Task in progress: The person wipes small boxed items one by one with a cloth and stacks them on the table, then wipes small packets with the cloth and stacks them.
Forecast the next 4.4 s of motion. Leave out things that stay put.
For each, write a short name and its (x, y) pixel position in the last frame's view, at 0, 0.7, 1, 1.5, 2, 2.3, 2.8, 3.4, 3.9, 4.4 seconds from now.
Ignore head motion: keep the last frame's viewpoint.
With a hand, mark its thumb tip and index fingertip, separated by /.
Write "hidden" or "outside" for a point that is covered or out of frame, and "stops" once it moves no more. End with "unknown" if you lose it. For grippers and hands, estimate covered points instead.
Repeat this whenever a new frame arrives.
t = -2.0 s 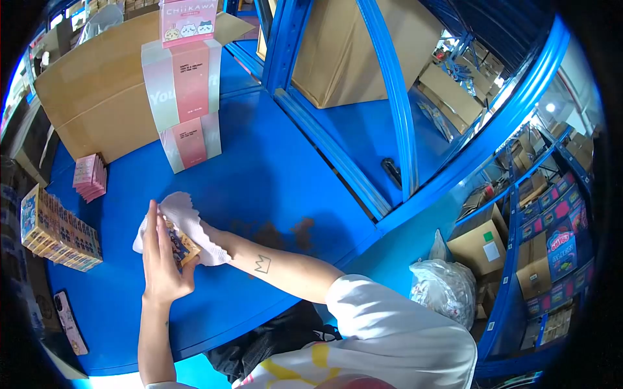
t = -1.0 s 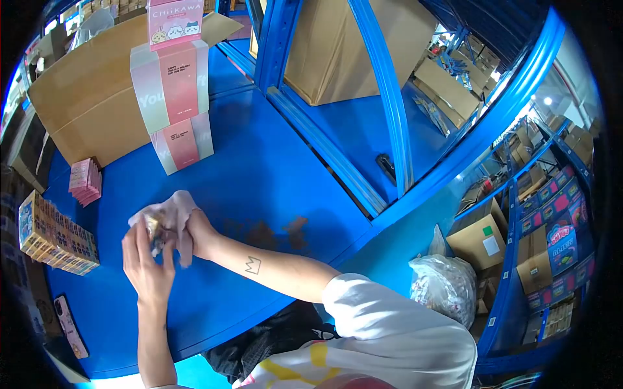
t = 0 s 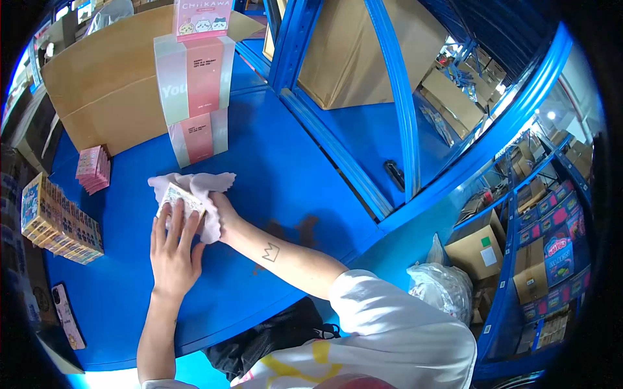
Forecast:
pale lilac cloth: (200, 194) (198, 199) (189, 220) (175, 229) (169, 233) (170, 234) (171, 233) (172, 232) (211, 202) (232, 211)
small yellow and blue box: (182, 206) (129, 217) (145, 219) hidden (30, 179) (29, 187) (31, 190) (24, 198) stops
left hand: (195, 241)/(194, 210) (132, 218)/(112, 199) (149, 223)/(122, 209) unknown
right hand: (196, 185)/(174, 190) (195, 185)/(177, 186) (181, 205)/(161, 204) (169, 222)/(157, 217) (169, 230)/(161, 217) (172, 229)/(165, 220) unknown

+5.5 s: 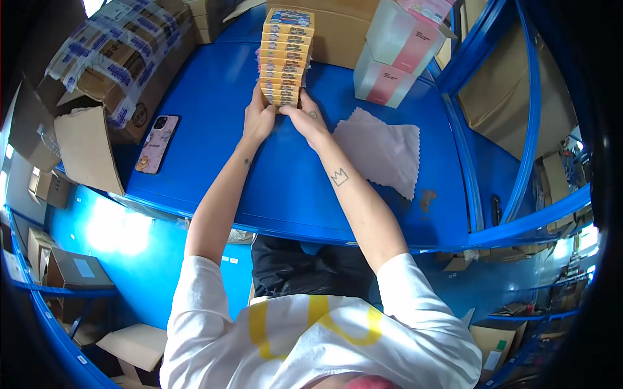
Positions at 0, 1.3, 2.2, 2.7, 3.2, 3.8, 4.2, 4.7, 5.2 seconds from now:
small yellow and blue box: (289, 18) (354, 10) stops
stack of yellow boxes: (284, 60) (345, 45) stops
left hand: (275, 109)/(264, 81) (337, 81)/(326, 55) (329, 52)/(318, 39) (365, 20)/(370, 22) (343, 61)/(350, 62) (331, 83)/(339, 82) (286, 46)/(281, 46) (285, 56)/(269, 52) (292, 60)/(268, 48)
right hand: (285, 110)/(288, 90) (318, 145)/(315, 141) stops

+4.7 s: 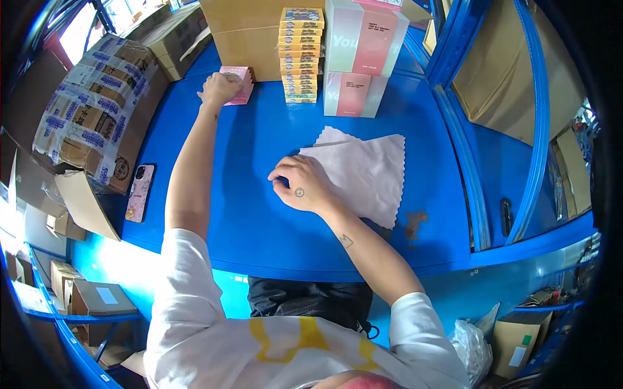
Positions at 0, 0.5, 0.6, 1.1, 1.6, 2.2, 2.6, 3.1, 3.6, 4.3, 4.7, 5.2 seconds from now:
pale lilac cloth: (360, 173) (360, 173) (360, 173) (360, 173) (360, 173) (360, 173) (353, 176) (344, 176) (333, 137) (316, 180) (316, 193) (306, 177)
stack of pink packets: (237, 85) (237, 87) (237, 87) (241, 84) (226, 99) (202, 130) (195, 130) stops
pink packet: hidden (255, 114) (255, 114) (255, 114) (255, 114) (255, 114) (261, 112) (267, 115) (272, 121) (306, 153) (308, 158) (305, 161)
left hand: (240, 85)/(227, 83) (247, 89)/(222, 81) (248, 88)/(221, 78) (252, 87)/(230, 75) (236, 101)/(213, 87) (208, 126)/(183, 107) (265, 122)/(254, 106) (269, 125)/(251, 113) (268, 137)/(272, 116) (307, 174)/(313, 158) (309, 181)/(314, 167) (316, 186)/(304, 141)
right hand: (278, 185)/(274, 181) (275, 184)/(273, 182) (276, 185)/(273, 183) (277, 182)/(273, 180) (276, 181)/(272, 180) (275, 185)/(273, 181) (312, 156)/(311, 144) (353, 162)/(362, 155) (356, 124)/(338, 115) (316, 139)/(309, 137) (325, 135)/(308, 135) (316, 139)/(307, 137)

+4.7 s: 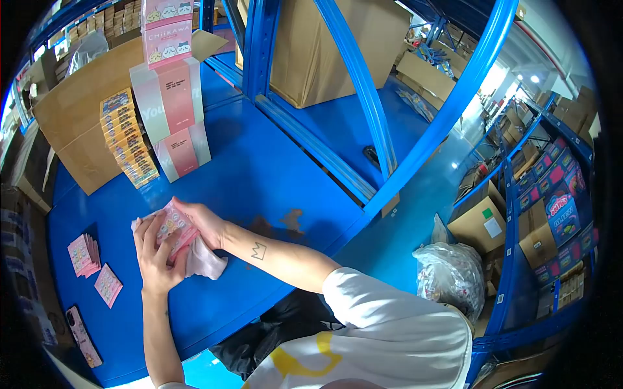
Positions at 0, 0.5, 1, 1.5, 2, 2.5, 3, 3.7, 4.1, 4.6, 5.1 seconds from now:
pale lilac cloth: (198, 253) (183, 244) (194, 259) (192, 251) (184, 244) (188, 236) (177, 230) (186, 217) (177, 282) (177, 285) (171, 273)
pink packet: (172, 229) (172, 233) (180, 229) (179, 229) (177, 221) (164, 222) (130, 215) (166, 220) (113, 216) (102, 199) (101, 202)
left hand: (184, 247)/(179, 235) (190, 248)/(158, 219) (193, 241)/(174, 210) (190, 242)/(172, 214) (186, 236)/(170, 207) (164, 236)/(145, 210) (121, 229)/(119, 224) (169, 235)/(151, 221) (117, 219)/(104, 218) (108, 199)/(94, 207) (100, 197)/(82, 195)
right hand: (172, 203)/(160, 211) (169, 210)/(163, 212) (169, 210)/(162, 216) (174, 197)/(159, 208) (180, 201)/(162, 205) (172, 209)/(152, 215) (178, 199)/(158, 206) (178, 196)/(155, 203) (155, 243)/(148, 262) (154, 247)/(153, 268) (157, 230)/(149, 252)

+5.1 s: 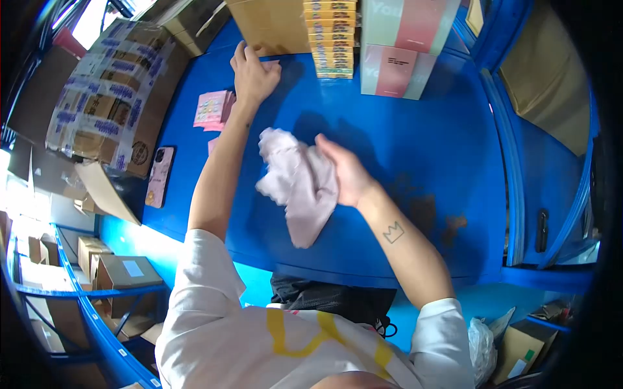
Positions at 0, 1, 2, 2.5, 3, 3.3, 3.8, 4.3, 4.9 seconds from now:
pale lilac cloth: (302, 185) (356, 121) (340, 161) (334, 151) (339, 156) (362, 131) (332, 164) (333, 168) (323, 160)
pink packet: hidden (347, 147) (303, 126) (288, 122) (322, 121) (332, 120) (277, 120) (321, 132) (267, 63)
left hand: (266, 65)/(245, 55) (363, 176)/(360, 136) (317, 134)/(305, 95) (293, 127)/(287, 116) (350, 173)/(339, 123) (350, 173)/(351, 141) (294, 132)/(289, 121) (320, 152)/(308, 131) (279, 59)/(256, 54)
right hand: (319, 136)/(294, 152) (365, 132)/(344, 111) (356, 135)/(330, 126) (354, 130)/(330, 117) (352, 133)/(327, 122) (367, 122)/(342, 118) (359, 119)/(328, 119) (358, 119)/(331, 121) (334, 120)/(306, 129)

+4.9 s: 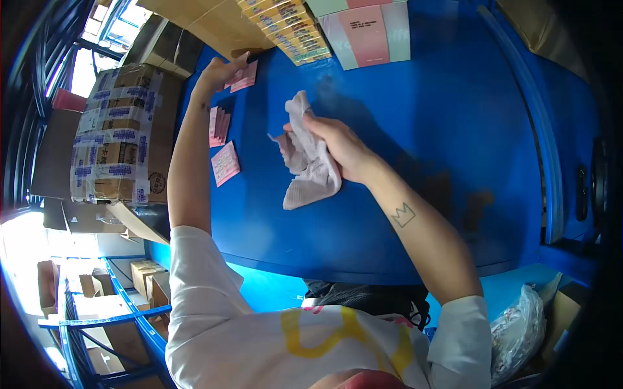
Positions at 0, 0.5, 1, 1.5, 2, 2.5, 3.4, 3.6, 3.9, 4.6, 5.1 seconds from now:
pale lilac cloth: (308, 158) (306, 155) (306, 155) (307, 156) (340, 98) (386, 110) (388, 120) (360, 133) (359, 140) (306, 162) (325, 170)
pink packet: (225, 163) (225, 163) (225, 163) (225, 163) (231, 159) (230, 157) (281, 163) (309, 175) (319, 208) (309, 220) (316, 147)
left hand: (247, 63)/(228, 64) (260, 63)/(245, 59) (260, 67)/(250, 59) (237, 73)/(224, 70) (225, 157)/(206, 159) (235, 170)/(221, 164) (231, 198)/(264, 139) (257, 216)/(296, 149) (267, 251)/(321, 168) (233, 258)/(315, 164) (305, 187)/(284, 137)
right hand: (305, 113)/(284, 128) (302, 113)/(283, 125) (302, 114)/(283, 128) (305, 110)/(285, 127) (372, 64)/(337, 51) (413, 67)/(377, 28) (436, 65)/(399, 53) (387, 66)/(344, 65) (355, 79)/(337, 90) (339, 178)/(301, 154) (311, 157)/(294, 127)

